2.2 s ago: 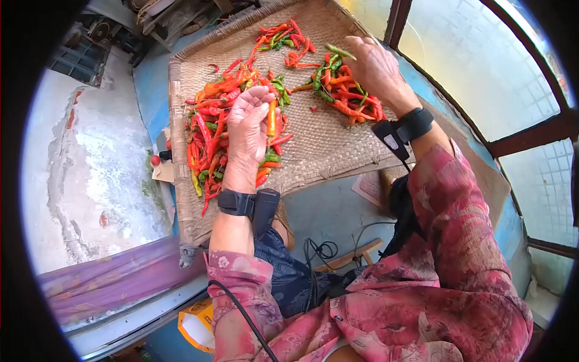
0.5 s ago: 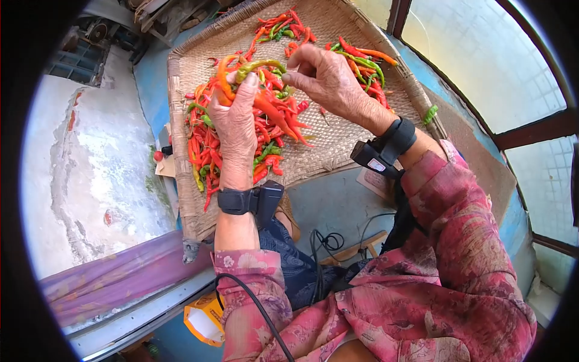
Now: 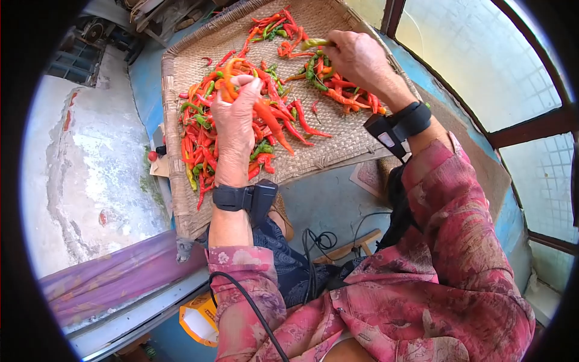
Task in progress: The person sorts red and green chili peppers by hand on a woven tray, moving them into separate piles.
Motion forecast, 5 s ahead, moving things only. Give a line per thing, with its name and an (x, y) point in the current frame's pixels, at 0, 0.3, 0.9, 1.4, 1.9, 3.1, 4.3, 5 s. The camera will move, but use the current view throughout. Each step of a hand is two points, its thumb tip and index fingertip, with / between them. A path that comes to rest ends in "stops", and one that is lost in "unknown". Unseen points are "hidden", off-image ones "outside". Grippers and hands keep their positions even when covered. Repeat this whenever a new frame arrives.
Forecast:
curved olive-green chili: (315, 43) (332, 55) hidden hidden hidden hidden hidden hidden
bunch of red and orange chilies: (256, 106) (259, 104) (255, 101) (242, 66) hidden (245, 88) (257, 111) (269, 113)
long red-orange chili: hidden hidden (302, 67) (330, 123) stops
red chili: hidden hidden hidden hidden hidden hidden (320, 39) (332, 39)
left hand: (257, 81)/(253, 78) (236, 78)/(232, 78) (224, 82)/(235, 80) (199, 55)/(213, 55) (156, 48)/(165, 45) (207, 54)/(215, 52) (233, 85)/(243, 89) (234, 82)/(251, 87)
right hand: (327, 49)/(334, 48) (296, 101)/(301, 89) (303, 81)/(311, 86) (282, 95)/(277, 85) (263, 194)/(246, 178) (263, 211)/(253, 202) (337, 46)/(337, 42) (307, 58)/(308, 67)

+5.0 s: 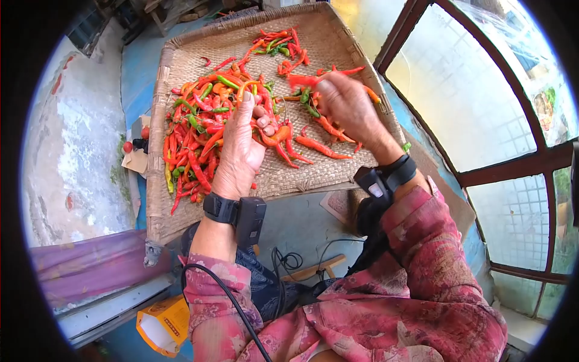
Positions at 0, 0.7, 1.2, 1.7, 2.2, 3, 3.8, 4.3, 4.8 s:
bunch of red and orange chilies: (269, 129) (262, 123) (250, 120) hidden hidden hidden hidden hidden hidden
bent orange-red chili: (278, 137) (275, 128) (317, 79) (332, 77) hidden hidden hidden hidden hidden
short orange chili: hidden hidden (249, 121) (274, 99) (348, 61) hidden hidden hidden hidden
slender red chili: hidden hidden hidden hidden hidden hidden (276, 150) (281, 142) (270, 127)
left hand: (242, 91)/(256, 100) (237, 96)/(252, 96) (231, 99)/(246, 100) (285, 107)/(285, 100) (280, 139)/(276, 133) (288, 151)/(287, 134) (281, 116)/(278, 106) (279, 111)/(272, 99) (259, 98)/(259, 96)
right hand: (318, 85)/(316, 93) (282, 136)/(280, 120) (325, 82)/(322, 92) (283, 129)/(286, 113) (345, 64)/(351, 59) (340, 77)/(342, 77) (306, 97)/(317, 105) (334, 85)/(339, 92) (288, 111)/(293, 96)

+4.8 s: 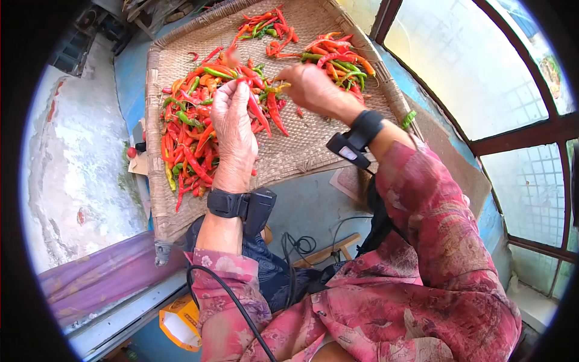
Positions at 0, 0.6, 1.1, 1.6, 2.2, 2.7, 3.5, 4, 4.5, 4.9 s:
slender red chili: (258, 110) (235, 102) hidden hidden hidden hidden hidden hidden hidden hidden
curved green chili: hidden hidden hidden (251, 91) (261, 88) (302, 52) (323, 52) (335, 53) stops
crinkled red chili: hidden hidden hidden hidden (266, 109) (283, 101) (312, 38) (335, 36) hidden hidden
long yellow-green chili: hidden hidden hidden (290, 124) (290, 124) (290, 124) (290, 124) (290, 124) (290, 124) (285, 100)
brownish yellow chili: hidden hidden hidden (299, 123) (299, 123) (299, 123) (299, 123) (299, 123) (293, 110) (289, 100)
left hand: (241, 82)/(242, 81) (218, 87)/(220, 85) (288, 86)/(282, 85) (248, 90)/(247, 91) (256, 85)/(253, 87) (283, 93)/(277, 88) (255, 89)/(264, 90) (246, 84)/(250, 79) (231, 90)/(239, 86) (234, 88)/(241, 86)
right hand: (279, 91)/(282, 75) (283, 106)/(288, 96) (281, 113)/(282, 104) (305, 61)/(306, 60) (323, 57)/(322, 38) (314, 55)/(315, 53) (321, 51)/(326, 40) (280, 106)/(282, 105) (283, 125)/(296, 104) (286, 127)/(284, 111)

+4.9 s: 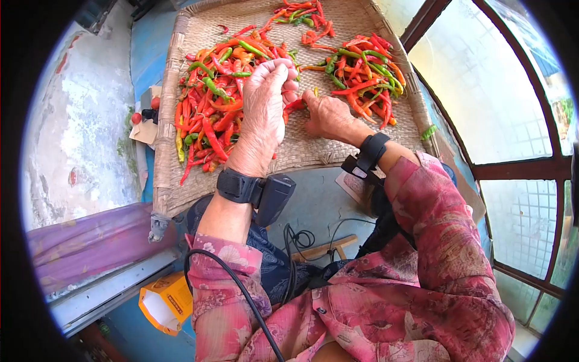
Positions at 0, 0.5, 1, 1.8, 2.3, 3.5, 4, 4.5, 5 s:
long yellow-green chili: (333, 88) (335, 53) (320, 70) (398, 82) stops
dark green chili: (318, 115) (324, 107) (301, 70) (350, 59) (376, 56) hidden hidden hidden hidden
brownish yellow chili: (342, 88) (339, 73) hidden hidden hidden hidden hidden hidden hidden
glossy red chili: hidden hidden hidden hidden hidden (306, 88) (343, 39) (383, 45) (383, 45)
bunch of red and green chilies: hidden hidden hidden hidden hidden hidden hidden (265, 78) (285, 112)
left hand: (282, 63)/(287, 63) (332, 78)/(339, 79) (311, 77)/(319, 81) (319, 70)/(333, 70) (309, 107)/(307, 96) (300, 77)/(300, 73) (276, 101)/(273, 65) (262, 103)/(269, 79) (289, 77)/(290, 60)
right hand: (313, 117)/(313, 101) (322, 84)/(316, 63) (354, 57)/(356, 54) (315, 93)/(318, 87) (377, 62)/(385, 58) (378, 44)/(388, 39) (358, 58)/(362, 54) (350, 66)/(352, 64) (301, 81)/(297, 76)

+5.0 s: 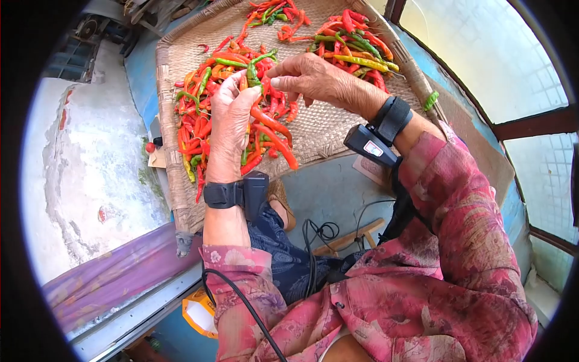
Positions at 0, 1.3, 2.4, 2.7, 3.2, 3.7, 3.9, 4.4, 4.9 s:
bunch of red and green chilies: (264, 119) (245, 97) (259, 109) (233, 109) hidden hidden hidden hidden hidden
stubby green chili: (254, 72) (342, 27) (342, 27) (342, 27) (342, 27) (342, 27) (342, 27) (342, 27) hidden
straight orange chili: hidden hidden hidden (238, 114) (277, 99) (361, 34) (386, 53) stops
thick red chili: hidden hidden hidden hidden (300, 80) (300, 80) (301, 79) (289, 47) (286, 44)
left hand: (256, 86)/(256, 68) (226, 76)/(224, 72) (239, 70)/(241, 67) (207, 81)/(211, 76) (256, 73)/(260, 67) (303, 101)/(302, 87) (296, 96)/(297, 89) (294, 72)/(291, 68) (296, 69)/(292, 59)
right hand: (270, 86)/(269, 80) (316, 66)/(325, 64) (267, 121)/(284, 119) (298, 81)/(310, 87) (273, 113)/(291, 117) (385, 33)/(387, 35) (384, 26)/(387, 18) (281, 75)/(299, 76) (298, 44)/(305, 57)

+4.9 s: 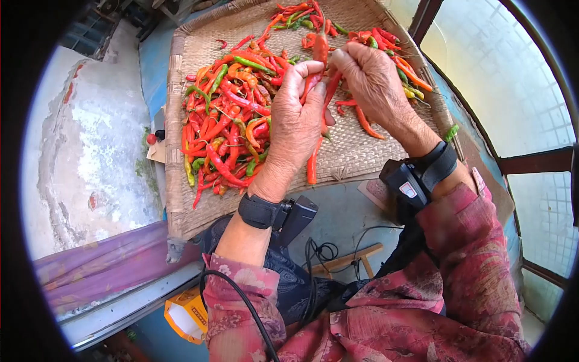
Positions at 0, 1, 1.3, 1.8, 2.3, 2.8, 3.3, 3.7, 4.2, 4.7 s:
bunch of red chilies: hidden hidden hidden hidden (287, 84) (297, 127) (311, 129) (319, 136) (297, 123) (280, 121)
left hand: (329, 81)/(325, 69) (266, 66)/(289, 73) (263, 70)/(298, 70) (315, 158)/(312, 124) (298, 101)/(300, 98) (301, 80)/(300, 80) (314, 80)/(309, 77) (334, 87)/(330, 86) (279, 65)/(289, 69) (246, 69)/(266, 71)
right hand: (334, 55)/(338, 70) (383, 47)/(397, 44) (306, 131)/(316, 126) (396, 50)/(400, 35) (325, 115)/(318, 96) (322, 57)/(322, 55) (332, 81)/(338, 80) (344, 57)/(340, 70) (298, 120)/(310, 134) (387, 59)/(398, 60)

